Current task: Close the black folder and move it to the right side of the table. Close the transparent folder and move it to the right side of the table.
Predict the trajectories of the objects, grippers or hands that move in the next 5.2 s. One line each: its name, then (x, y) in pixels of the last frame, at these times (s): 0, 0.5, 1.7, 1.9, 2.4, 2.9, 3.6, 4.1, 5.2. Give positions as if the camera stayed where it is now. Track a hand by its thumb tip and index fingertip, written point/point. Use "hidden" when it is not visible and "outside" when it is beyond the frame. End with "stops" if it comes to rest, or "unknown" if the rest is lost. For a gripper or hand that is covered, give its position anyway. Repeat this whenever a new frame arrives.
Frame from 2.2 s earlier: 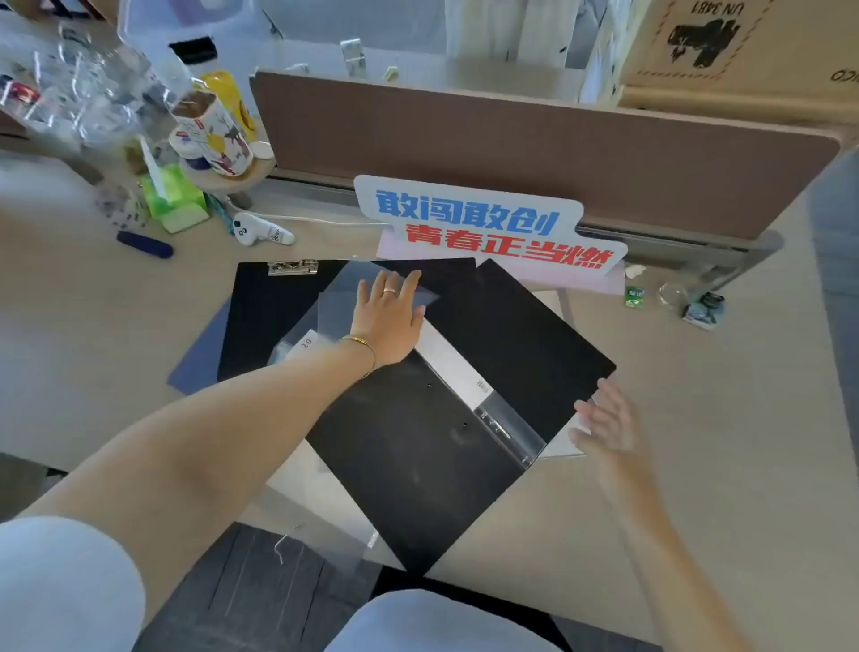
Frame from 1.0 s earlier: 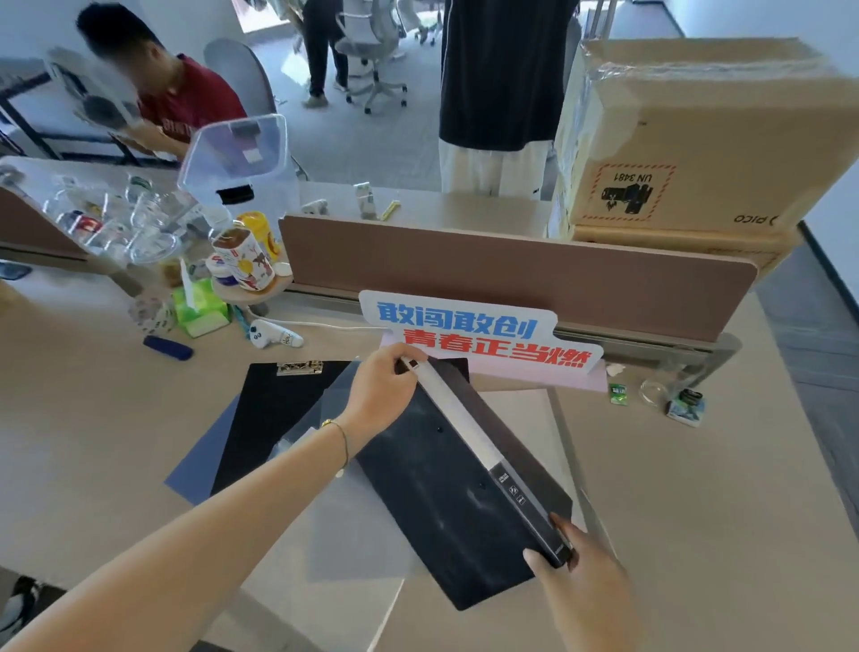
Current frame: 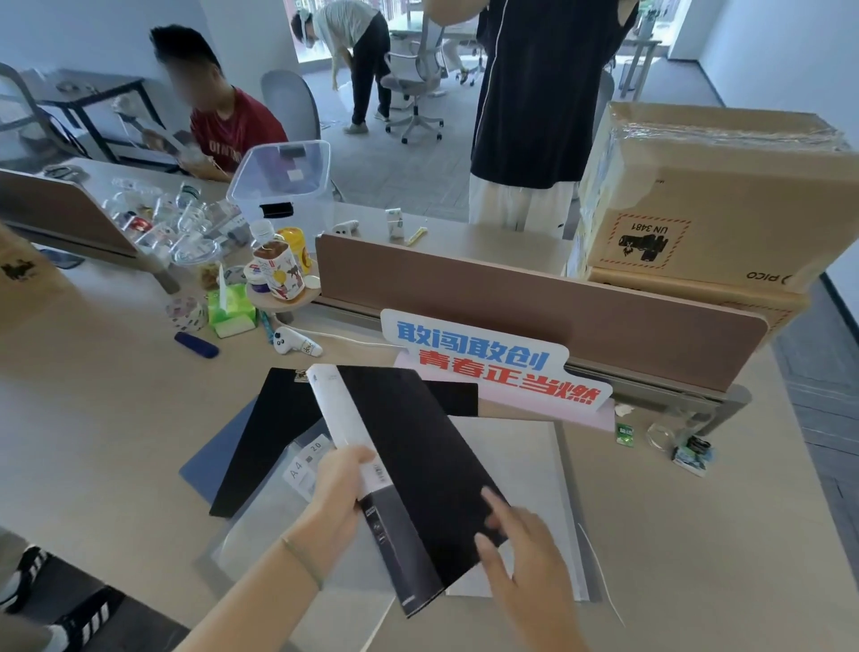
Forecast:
black folder with white and grey spine: (407, 477) (500, 494) (715, 608) (710, 602) stops
transparent folder with white label: (490, 497) (490, 497) (490, 497) (490, 497) (490, 497) (490, 497) (490, 497) (434, 498) (499, 526)
left hand: (373, 460)/(366, 451) (428, 473)/(432, 451) (658, 566)/(657, 546) (666, 569)/(658, 555) (658, 550)/(655, 538) (533, 506)/(534, 480) (320, 521)/(322, 494) (331, 473)/(349, 460) (557, 564)/(525, 533)
right hand: (475, 532)/(475, 489) (572, 510)/(570, 481) outside/(794, 619) (751, 651)/(783, 617) (737, 644)/(765, 608) (636, 575)/(635, 529) (555, 577)/(541, 530) (545, 586)/(532, 540) (593, 617)/(582, 555)

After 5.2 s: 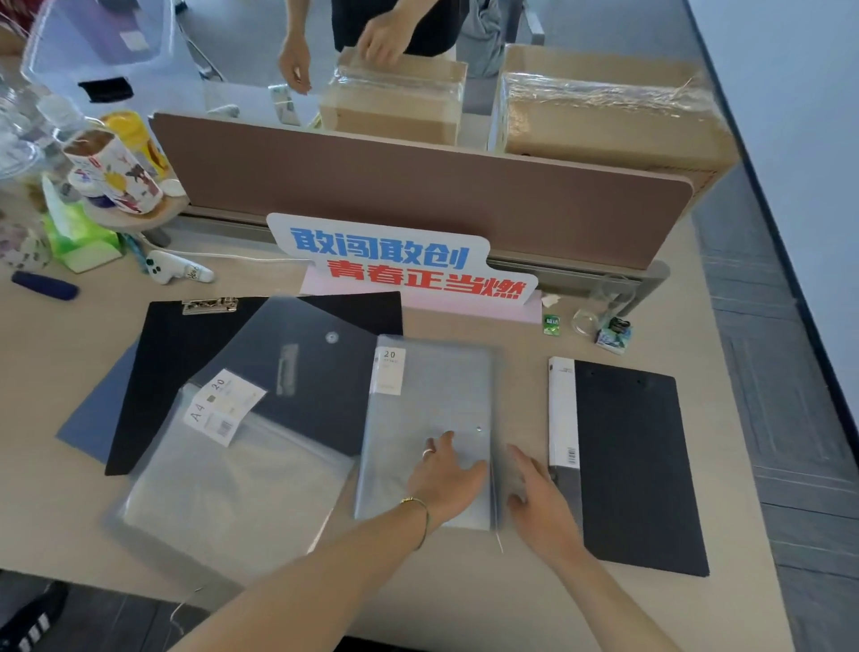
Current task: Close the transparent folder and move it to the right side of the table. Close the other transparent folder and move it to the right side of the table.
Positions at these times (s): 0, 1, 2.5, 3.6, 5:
transparent folder with white label: (429, 433) (434, 430) (620, 465) (619, 465) (581, 428)
left hand: (483, 462)/(454, 435) (382, 429)/(381, 418) (568, 459)/(572, 451) (561, 448)/(561, 461) (241, 447)/(233, 408)
right hand: (519, 499)/(509, 446) (500, 505)/(474, 466) (692, 487)/(701, 455) (685, 499)/(681, 469) (348, 424)/(334, 383)

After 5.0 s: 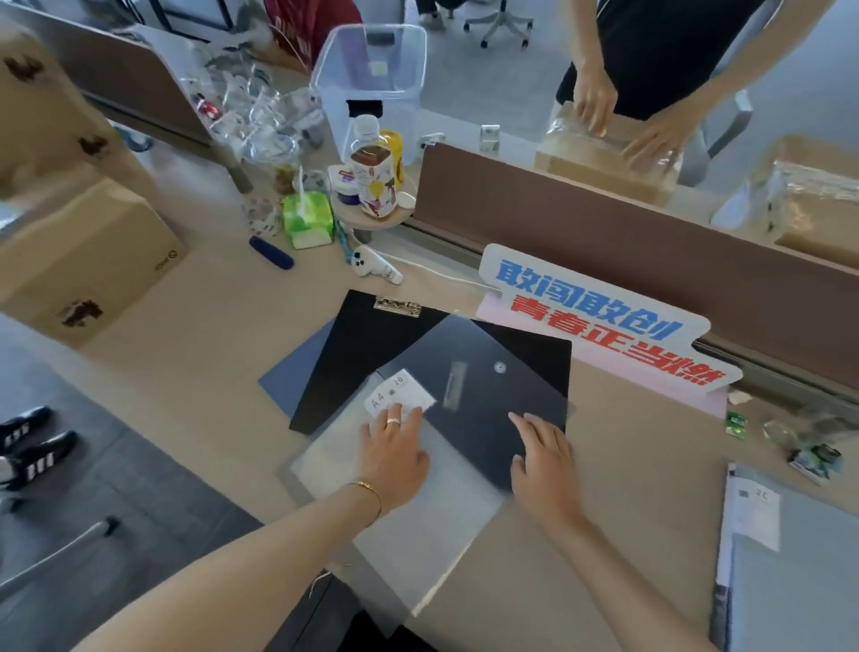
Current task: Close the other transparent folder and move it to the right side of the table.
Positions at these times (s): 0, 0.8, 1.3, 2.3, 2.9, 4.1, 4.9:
transparent folder with white A4 label: (429, 450) (427, 446) (422, 447) (374, 455) (488, 453) (787, 603) (768, 609)
left hand: (420, 449)/(416, 409) (406, 449)/(372, 421) (421, 411)/(386, 400) (319, 435)/(331, 408) (428, 424)/(432, 398) (757, 577)/(762, 551) (755, 579)/(752, 550)
right hand: (520, 461)/(514, 417) (425, 467)/(452, 407) (429, 458)/(430, 426) (460, 434)/(442, 423) (546, 448)/(557, 442) outside (855, 642)/outside

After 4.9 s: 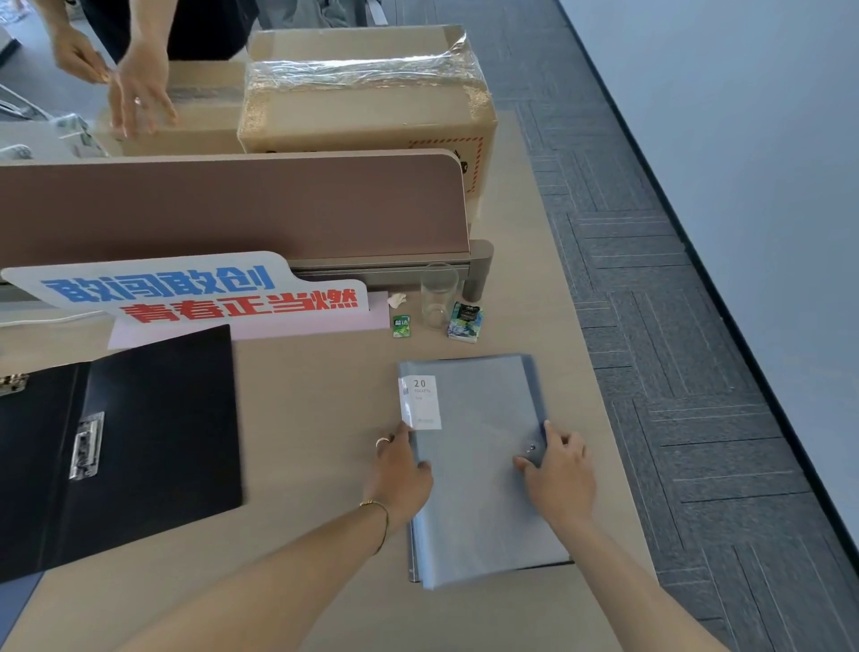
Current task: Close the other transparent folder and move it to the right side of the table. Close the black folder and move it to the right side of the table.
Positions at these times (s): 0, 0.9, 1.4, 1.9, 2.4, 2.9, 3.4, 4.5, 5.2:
transparent folder with white A4 label: (481, 467) (505, 440) stops
black folder with metal clips: (81, 457) (81, 457) (81, 457) (81, 457) (87, 471) (53, 489) (136, 487) (175, 487) (186, 481)
left hand: (422, 463)/(421, 436) (267, 424)/(265, 368) (34, 492)/(16, 442) outside outside outside (1, 489)/(22, 463) (73, 489)/(70, 463) (58, 473)/(56, 455)
right hand: (516, 461)/(550, 427) (339, 413)/(347, 358) (138, 453)/(132, 395) (135, 484)/(125, 439) (152, 504)/(139, 459) (141, 545)/(135, 493) (232, 513)/(229, 467) (226, 508)/(227, 458) (231, 494)/(254, 434)

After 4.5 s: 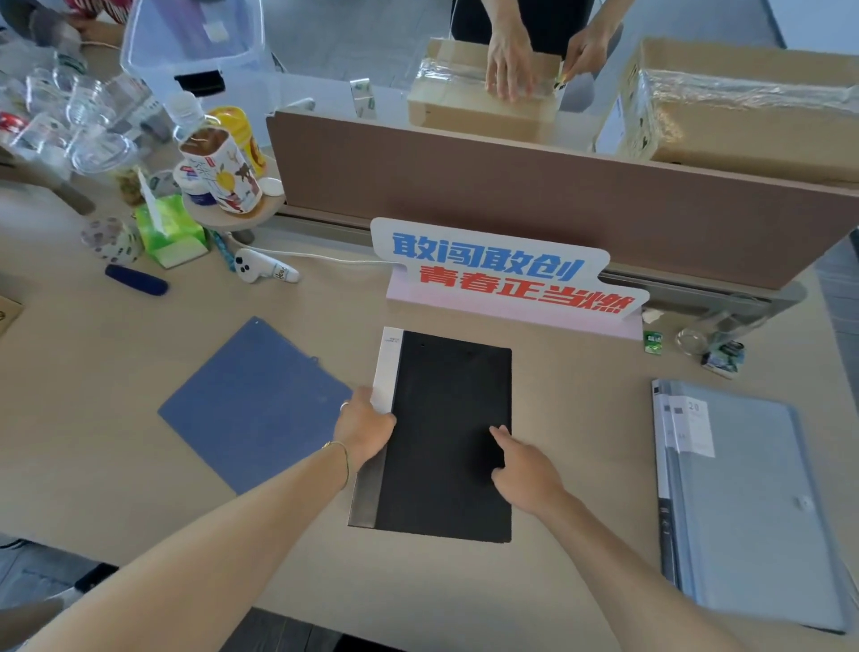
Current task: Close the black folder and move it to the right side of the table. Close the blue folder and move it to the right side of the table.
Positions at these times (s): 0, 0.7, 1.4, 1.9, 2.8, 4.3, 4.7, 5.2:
black folder with metal clips: (436, 434) (467, 435) (654, 470) (761, 517) (760, 517) hidden hidden hidden
blue clipboard folder: (258, 406) (258, 406) (258, 406) (258, 406) (258, 406) (258, 406) (284, 423) (254, 423)
left hand: (389, 415)/(376, 391) (410, 402)/(402, 385) (578, 434)/(569, 415) (701, 485)/(690, 459) (701, 478)/(685, 449) (253, 461)/(249, 436) (252, 464)/(247, 435) (210, 411)/(205, 397)
right hand: (505, 470)/(494, 424) (520, 460)/(536, 411) (717, 483)/(755, 439) (820, 535)/(847, 503) (803, 529)/(823, 501) (373, 416)/(366, 379) (334, 407)/(331, 374) (254, 420)/(267, 421)

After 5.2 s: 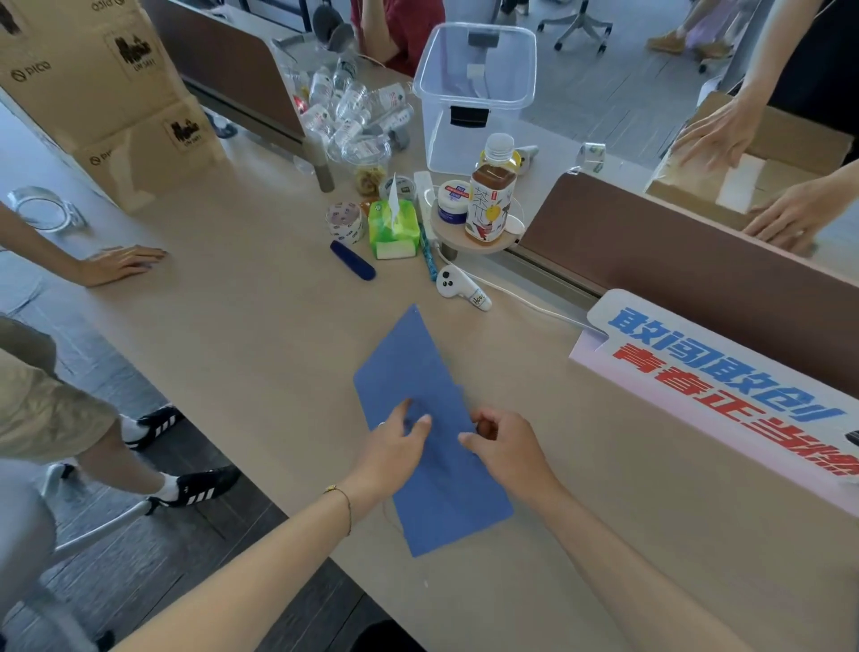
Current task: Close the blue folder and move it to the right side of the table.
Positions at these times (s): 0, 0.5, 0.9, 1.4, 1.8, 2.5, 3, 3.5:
blue clipboard folder: (429, 430) (381, 439) (430, 448) (603, 483) (849, 621) outside outside outside
left hand: (426, 413)/(411, 394) (368, 430)/(371, 433) (373, 430)/(383, 433) (555, 449)/(565, 446) (770, 554)/(776, 578) outside outside outside
right hand: (464, 439)/(473, 444) (405, 459)/(396, 444) (521, 442)/(512, 425) (710, 525)/(723, 493) outside outside outside outside

